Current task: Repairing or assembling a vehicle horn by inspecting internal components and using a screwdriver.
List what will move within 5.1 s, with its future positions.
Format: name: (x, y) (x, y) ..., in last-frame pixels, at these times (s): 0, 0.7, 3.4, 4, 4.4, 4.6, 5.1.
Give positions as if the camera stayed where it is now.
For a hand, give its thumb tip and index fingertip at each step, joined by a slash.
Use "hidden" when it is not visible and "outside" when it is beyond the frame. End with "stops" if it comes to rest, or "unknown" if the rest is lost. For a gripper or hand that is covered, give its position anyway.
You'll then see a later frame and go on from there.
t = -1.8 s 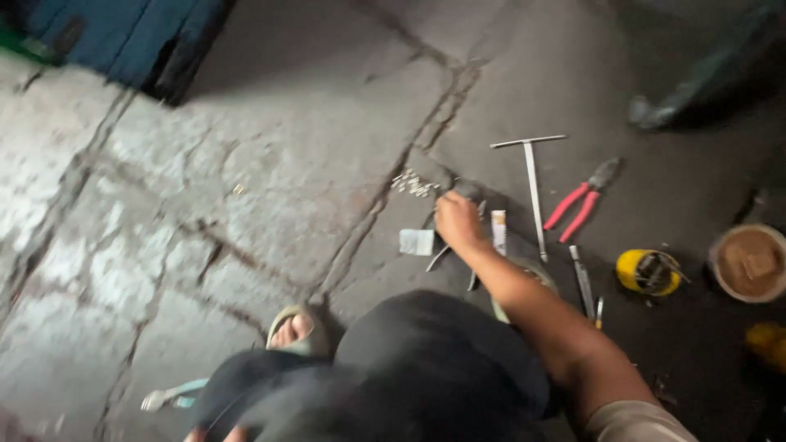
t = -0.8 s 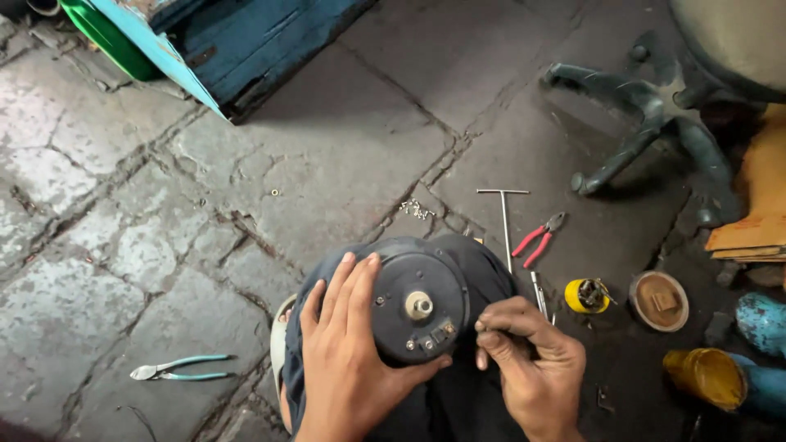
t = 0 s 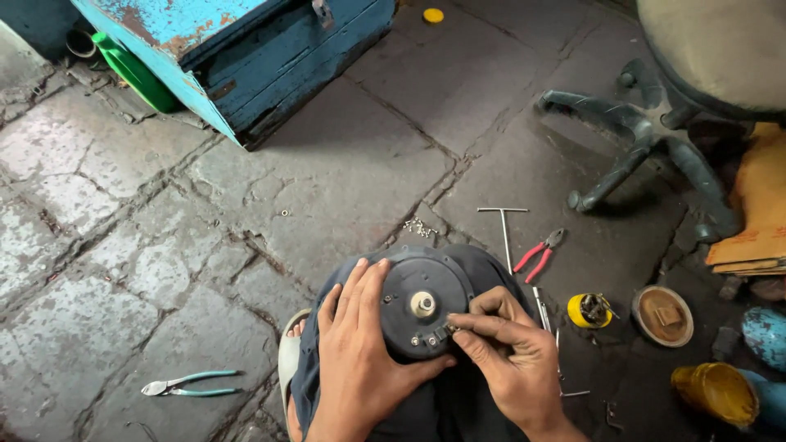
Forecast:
round black horn housing: (418, 304) (418, 304) (387, 348) (396, 318) (379, 337) stops
dark sandpaper piece: hidden hidden hidden (528, 284) (465, 372) (462, 369) (450, 384)
left hand: (445, 360)/(379, 263) (443, 359)/(378, 265) (337, 347)/(332, 328) (404, 365)/(351, 316) (466, 406)/(452, 390) (456, 403)/(456, 400) (459, 416)/(460, 423)
right hand: (455, 337)/(451, 317) (457, 337)/(454, 319) (426, 294)/(441, 295) (547, 299)/(555, 307) (496, 422)/(485, 400) (497, 438)/(485, 397) (467, 396)/(455, 358)

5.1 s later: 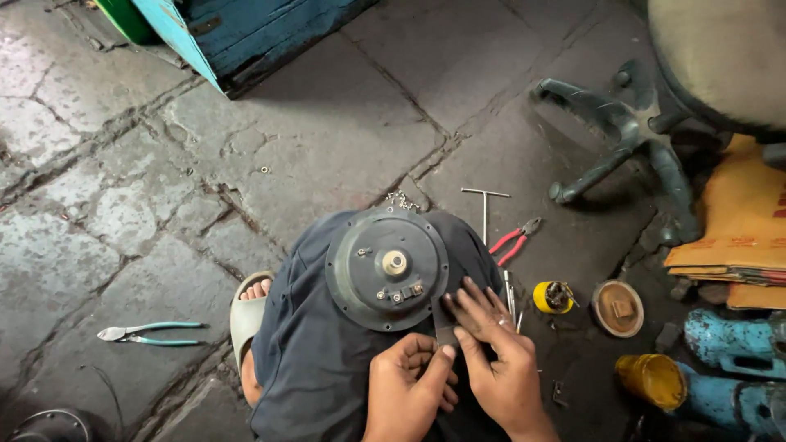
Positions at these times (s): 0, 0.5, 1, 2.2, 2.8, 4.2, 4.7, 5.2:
dark sandpaper piece: (445, 323) (461, 315) (463, 317) (471, 323) stops
left hand: (450, 349)/(449, 356) (458, 338)/(459, 349) (447, 331)/(451, 340) (457, 340)/(463, 345) stops
right hand: (464, 328)/(459, 295) (474, 332)/(478, 322) (471, 335)/(476, 328) (470, 337)/(476, 333) (471, 336)/(479, 330) (476, 334)/(483, 329) (473, 334)/(479, 329) (483, 326)/(488, 318)

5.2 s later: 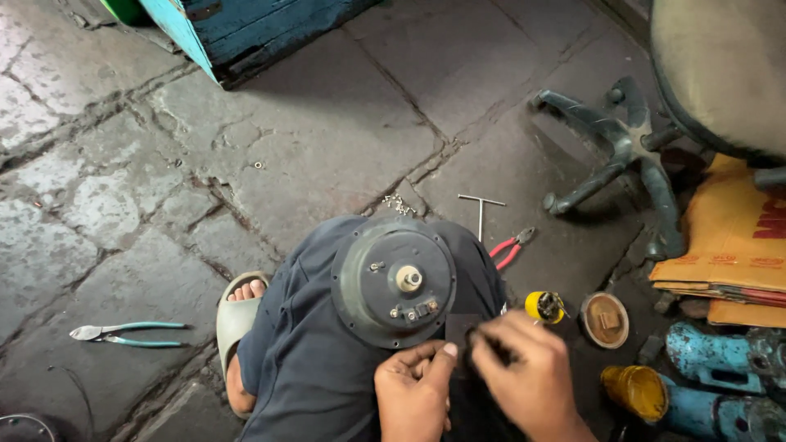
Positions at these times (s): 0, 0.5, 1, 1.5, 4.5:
right hand: (480, 332)/(485, 325) (471, 342)/(476, 334) (471, 341)/(476, 334) (470, 349)/(473, 330) unknown

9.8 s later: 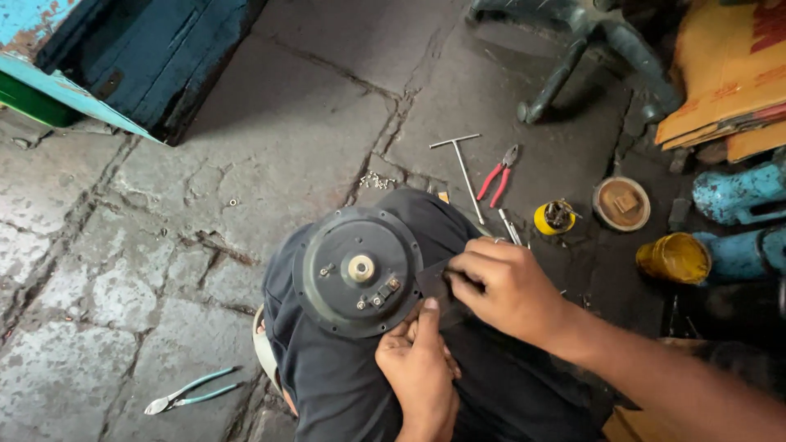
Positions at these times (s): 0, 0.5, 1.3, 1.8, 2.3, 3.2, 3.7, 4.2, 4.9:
small round metal nut: (447, 271) (452, 306) (520, 309) (485, 304) (455, 304) (450, 302) (450, 289) (449, 294) (454, 283)
dark sandpaper piece: (434, 280) (441, 288) (446, 294) (448, 295) (447, 295) (444, 290) stops
right hand: (453, 287)/(455, 275) (458, 308)/(458, 298) (532, 294)/(542, 325) (495, 302)/(495, 314) (459, 307)/(461, 297) (454, 302)/(456, 294) (453, 294)/(456, 287) (453, 292)/(455, 285) (459, 286)/(461, 279)

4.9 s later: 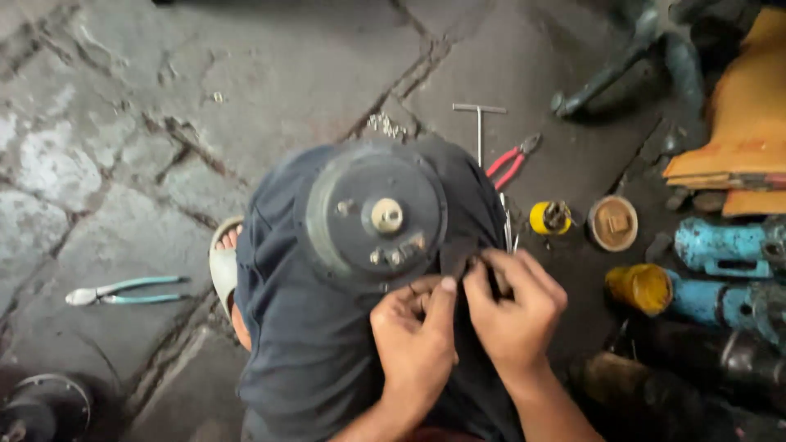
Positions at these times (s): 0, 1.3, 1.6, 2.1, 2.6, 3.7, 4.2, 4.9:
small round metal nut: (474, 260) (477, 270) (472, 280) (474, 311) (475, 307) (515, 280) (469, 283) (471, 272)
dark sandpaper piece: (457, 257) (458, 258) (456, 264) (465, 279) (462, 276) (463, 273) (459, 270) (457, 264)
right hand: (477, 265)/(483, 260) (476, 277)/(482, 272) (474, 284)/(480, 278) (478, 312)/(482, 305) (479, 316)/(483, 303) (528, 281)/(524, 298) (473, 289)/(480, 281) (471, 283)/(480, 279)

